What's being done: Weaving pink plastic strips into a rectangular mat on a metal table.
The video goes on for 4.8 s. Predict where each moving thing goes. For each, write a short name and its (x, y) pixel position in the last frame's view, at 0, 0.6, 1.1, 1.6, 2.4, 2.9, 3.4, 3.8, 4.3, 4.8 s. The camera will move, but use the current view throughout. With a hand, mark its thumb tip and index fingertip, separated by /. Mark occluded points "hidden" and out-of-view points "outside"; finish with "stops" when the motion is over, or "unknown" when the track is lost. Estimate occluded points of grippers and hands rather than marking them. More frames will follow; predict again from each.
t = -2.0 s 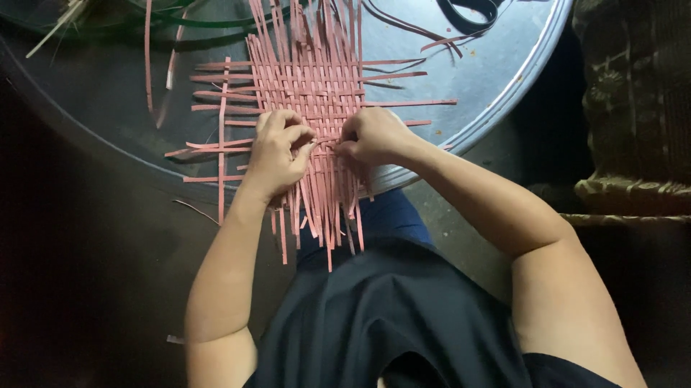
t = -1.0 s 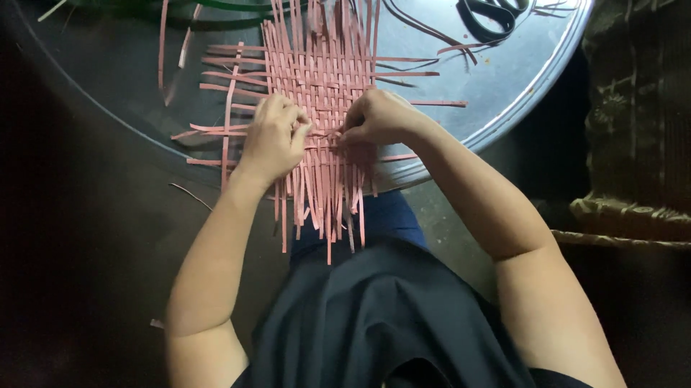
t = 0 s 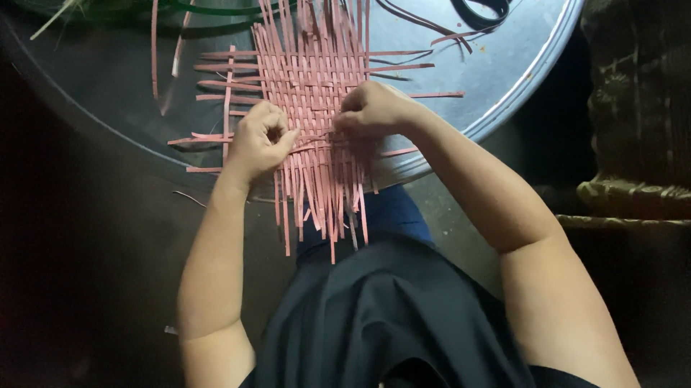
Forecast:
left hand: (297, 135)/(284, 144) (297, 129)/(290, 134) (301, 136)/(292, 140) (300, 134)/(296, 137) (299, 144)/(300, 136) (300, 137)/(299, 131) (302, 137)/(298, 131) stops
right hand: (335, 123)/(341, 131) (333, 123)/(337, 124) (320, 119)/(321, 118) (318, 114)/(314, 119) (306, 137)/(304, 140) (307, 133)/(306, 139) (312, 136)/(318, 141) (315, 132)/(320, 132) (314, 134)/(316, 131) (315, 138)/(316, 138)

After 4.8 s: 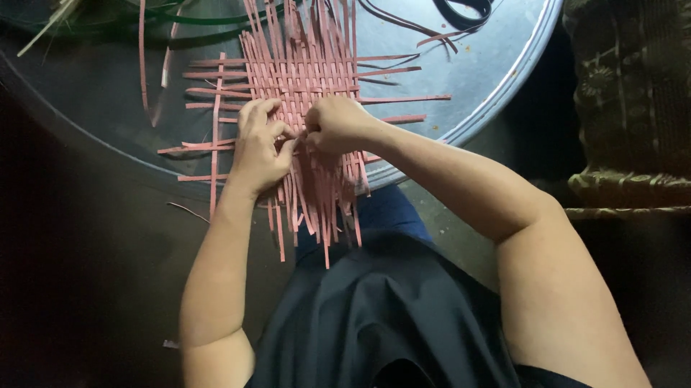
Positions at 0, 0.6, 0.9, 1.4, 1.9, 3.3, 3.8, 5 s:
left hand: (295, 141)/(290, 138) (291, 138)/(286, 133) (292, 136)/(286, 134) (291, 139)/(286, 135) (296, 148)/(292, 138) (291, 147)/(289, 146) (297, 153)/(283, 154) (264, 130)/(267, 128)
right hand: (311, 141)/(312, 141) (313, 139)/(312, 140) (312, 140)/(308, 140) (308, 142)/(313, 140) (313, 141)/(316, 141) (320, 144)/(320, 140) (315, 143)/(319, 139) (345, 87)/(345, 100)

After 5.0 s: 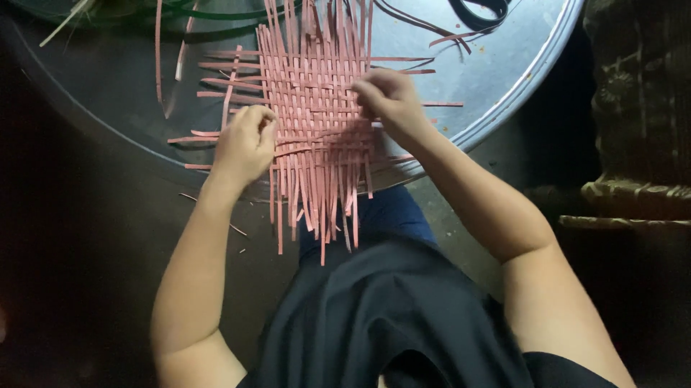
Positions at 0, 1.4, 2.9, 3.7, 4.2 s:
left hand: (271, 124)/(274, 123) (323, 131)/(311, 135) (363, 173)/(363, 153) (358, 161)/(360, 145) (360, 130)/(359, 110)
right hand: (352, 85)/(351, 99) (382, 134)/(377, 130) (421, 160)/(419, 152) (436, 130)/(440, 114) (432, 111)/(434, 108)

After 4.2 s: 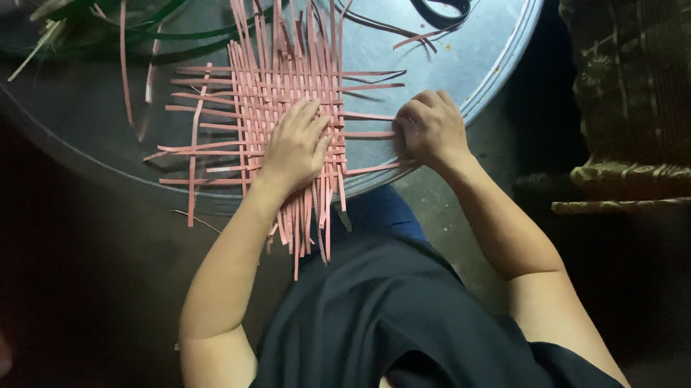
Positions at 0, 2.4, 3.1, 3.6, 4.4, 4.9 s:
pink woven plastic strip mat: (292, 125) (282, 108) (299, 116) (291, 135) (293, 134) (297, 134)
left hand: (331, 137)/(328, 118) (249, 182)/(243, 172) (241, 128)/(240, 126) (315, 123)/(317, 107) (331, 134)/(332, 113) (333, 133)/(329, 109)
right hand: (397, 118)/(399, 115) outside (318, 172)/(316, 114) (320, 178)/(311, 134) (410, 102)/(434, 78) (394, 102)/(411, 59)

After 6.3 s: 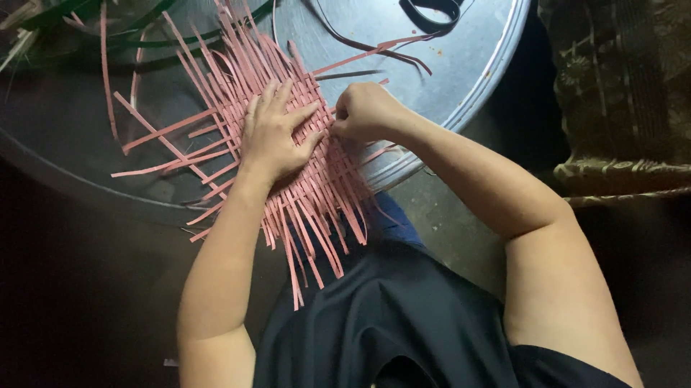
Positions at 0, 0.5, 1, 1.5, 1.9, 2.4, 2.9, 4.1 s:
right hand: (334, 125)/(344, 128) (339, 126)/(344, 131) (342, 127)/(343, 129) (336, 128)/(337, 131) (359, 124)/(357, 124) (338, 128)/(345, 130) (325, 133)/(336, 130) (319, 134)/(325, 127)

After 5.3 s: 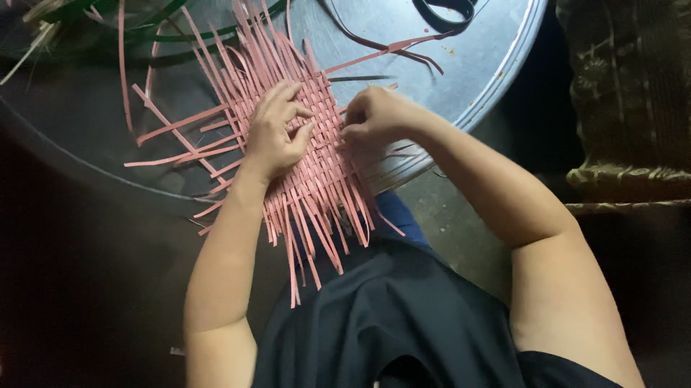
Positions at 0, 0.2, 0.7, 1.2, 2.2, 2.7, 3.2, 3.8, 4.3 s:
left hand: (313, 127)/(311, 118) (311, 129)/(307, 126) (316, 147)/(314, 144) (313, 141)/(305, 143) (309, 152)/(312, 145) (312, 154)/(308, 145) (304, 154)/(300, 148) (295, 148)/(298, 145) (301, 145)/(300, 146)
right hand: (346, 136)/(351, 138) (355, 123)/(357, 123) (353, 128)/(361, 126) (349, 127)/(357, 126) (350, 127)/(357, 123) (341, 131)/(348, 131) (343, 130)/(350, 127) (348, 127)/(352, 128) (348, 127)/(352, 125)

